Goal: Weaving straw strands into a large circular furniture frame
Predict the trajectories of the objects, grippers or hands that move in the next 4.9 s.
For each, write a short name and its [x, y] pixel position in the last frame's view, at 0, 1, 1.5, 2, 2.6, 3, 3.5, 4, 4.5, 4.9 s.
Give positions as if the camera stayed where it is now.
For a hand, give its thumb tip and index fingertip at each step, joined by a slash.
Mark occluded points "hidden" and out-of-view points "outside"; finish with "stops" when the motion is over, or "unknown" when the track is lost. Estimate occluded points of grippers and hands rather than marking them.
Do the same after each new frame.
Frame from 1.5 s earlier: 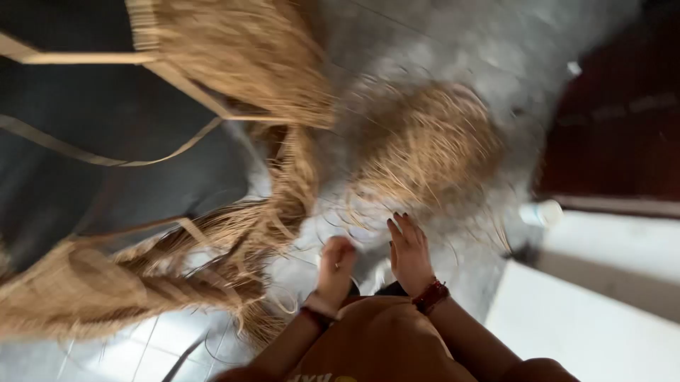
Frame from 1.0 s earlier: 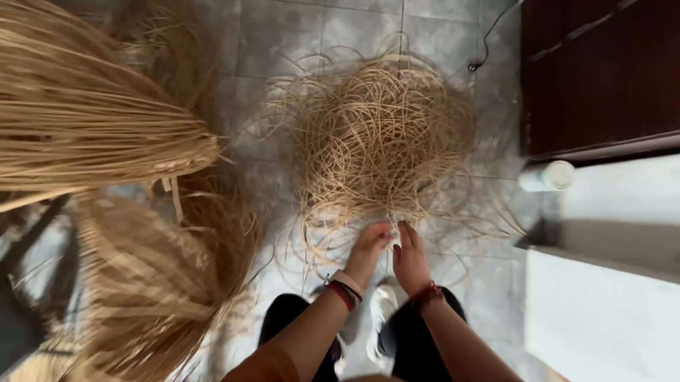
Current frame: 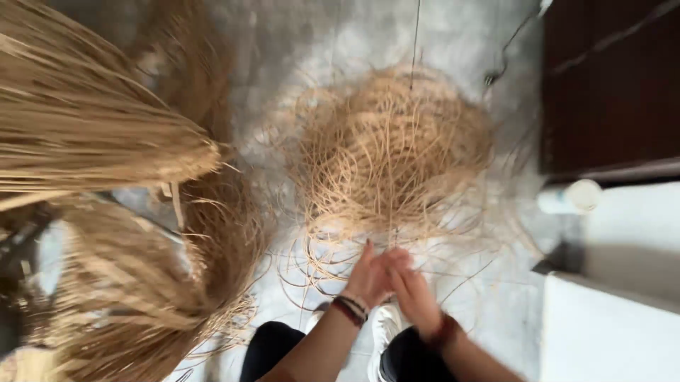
long tan straw strand: [394, 255] outside outside outside hidden hidden hidden hidden hidden hidden
right hand: [394, 274]/[386, 268] outside unknown

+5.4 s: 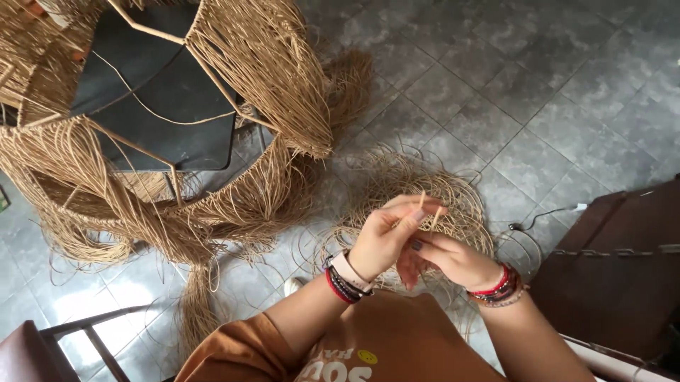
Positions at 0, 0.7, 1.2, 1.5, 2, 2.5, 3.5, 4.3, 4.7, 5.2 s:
long tan straw strand: [425, 231] [360, 200] [292, 199] [219, 204] [148, 200] [124, 165] [121, 117] [113, 103] [140, 105] [130, 87]
left hand: [425, 212]/[441, 209] [222, 176]/[235, 172] [239, 240]/[251, 222] [192, 253]/[163, 212] [122, 237]/[92, 203] [131, 188]/[89, 148] [76, 155]/[85, 155] [143, 122]/[108, 94] [160, 132]/[158, 140] [125, 87]/[115, 84]
right hand: [409, 252]/[393, 251] [459, 216]/[459, 229] [341, 188]/[334, 187] [265, 189]/[258, 194] [175, 185]/[176, 186] [137, 152]/[143, 155] [157, 81]/[165, 93] [128, 91]/[128, 91] [146, 108]/[139, 119] [141, 92]/[132, 91]

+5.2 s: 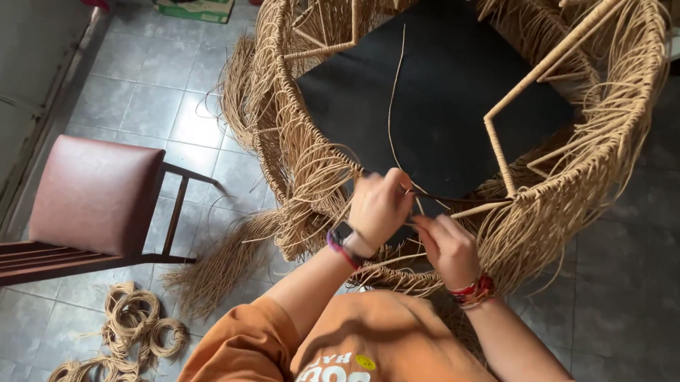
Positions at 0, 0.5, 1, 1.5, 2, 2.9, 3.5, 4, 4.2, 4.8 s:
long tan straw strand: [416, 207] [391, 211] [387, 216] [385, 218] [381, 212] [376, 207] [373, 205] [372, 208] [368, 207] [366, 193]
left hand: [411, 194]/[407, 186] [378, 231]/[390, 235] [398, 271]/[406, 278] [394, 253]/[400, 257] [386, 264]/[399, 258] [384, 238]/[390, 241] [377, 233]/[388, 241] [346, 264]/[333, 261] [366, 255]/[368, 262] [342, 185]/[353, 196]
right hand: [420, 225]/[415, 219] [400, 225]/[400, 223] [393, 222]/[385, 218] [389, 221]/[382, 215] [389, 224]/[378, 218] [386, 223]/[377, 213] [380, 218]/[369, 209] [375, 222]/[367, 208] [369, 219]/[361, 208] [376, 216]/[370, 210]

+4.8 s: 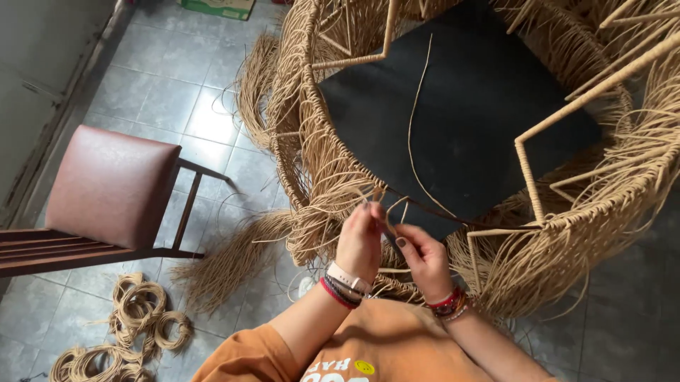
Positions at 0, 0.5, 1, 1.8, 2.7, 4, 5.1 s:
long tan straw strand: [391, 212] [412, 214] [409, 217] [400, 218] [398, 199] hidden hidden
left hand: [366, 203]/[378, 215] [383, 126]/[385, 143] [372, 140]/[367, 161] [390, 232]/[385, 242] [408, 210]/[400, 208] [319, 255]/[328, 231] [409, 364]/[415, 362]
right hand: [400, 237]/[394, 230] [419, 253]/[410, 252] [411, 261]/[401, 267] [425, 210]/[424, 202] [410, 199]/[399, 191] [376, 343]/[387, 321] [411, 361]/[414, 370]

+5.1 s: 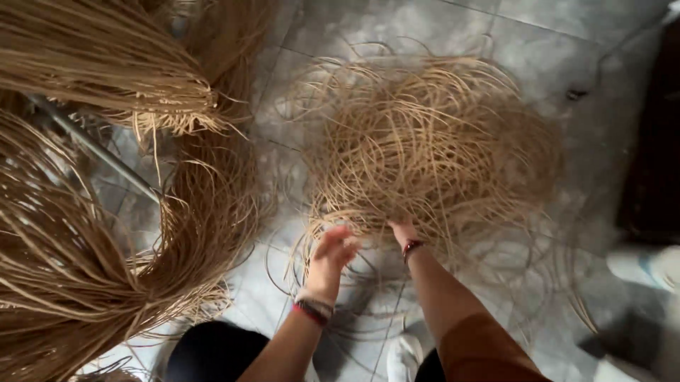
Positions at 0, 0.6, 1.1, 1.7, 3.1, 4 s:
long tan straw strand: [397, 218] [520, 330] hidden hidden hidden hidden
left hand: [348, 245]/[347, 232] [480, 263]/[515, 302] unknown
right hand: [387, 220]/[406, 214] outside unknown

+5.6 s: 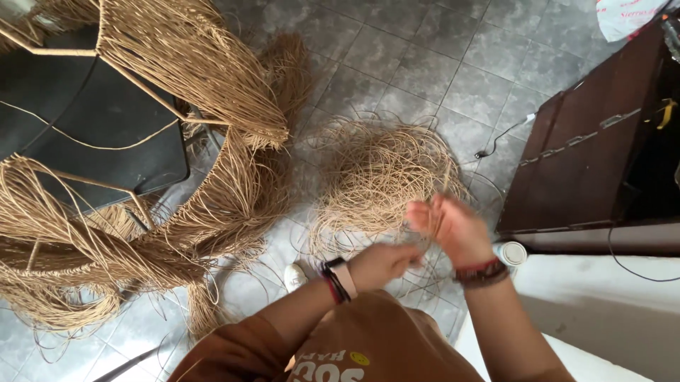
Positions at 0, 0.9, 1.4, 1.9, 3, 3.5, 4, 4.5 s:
long tan straw strand: [431, 231] [367, 159] [313, 154] [178, 158] [117, 143] [156, 129] [199, 152] [157, 175]
left hand: [407, 254]/[413, 256] [355, 261]/[348, 252] [318, 239]/[323, 239] [185, 181]/[195, 193] [72, 132]/[91, 122] [6, 210]/[18, 193] [190, 153]/[166, 139] [164, 191]/[104, 165]
right hand: [445, 201]/[441, 207] [385, 184]/[384, 201] [298, 156]/[296, 173] [193, 150]/[188, 168] [135, 137]/[146, 154] [232, 98]/[228, 111] [204, 136]/[210, 139] [166, 154]/[169, 162]

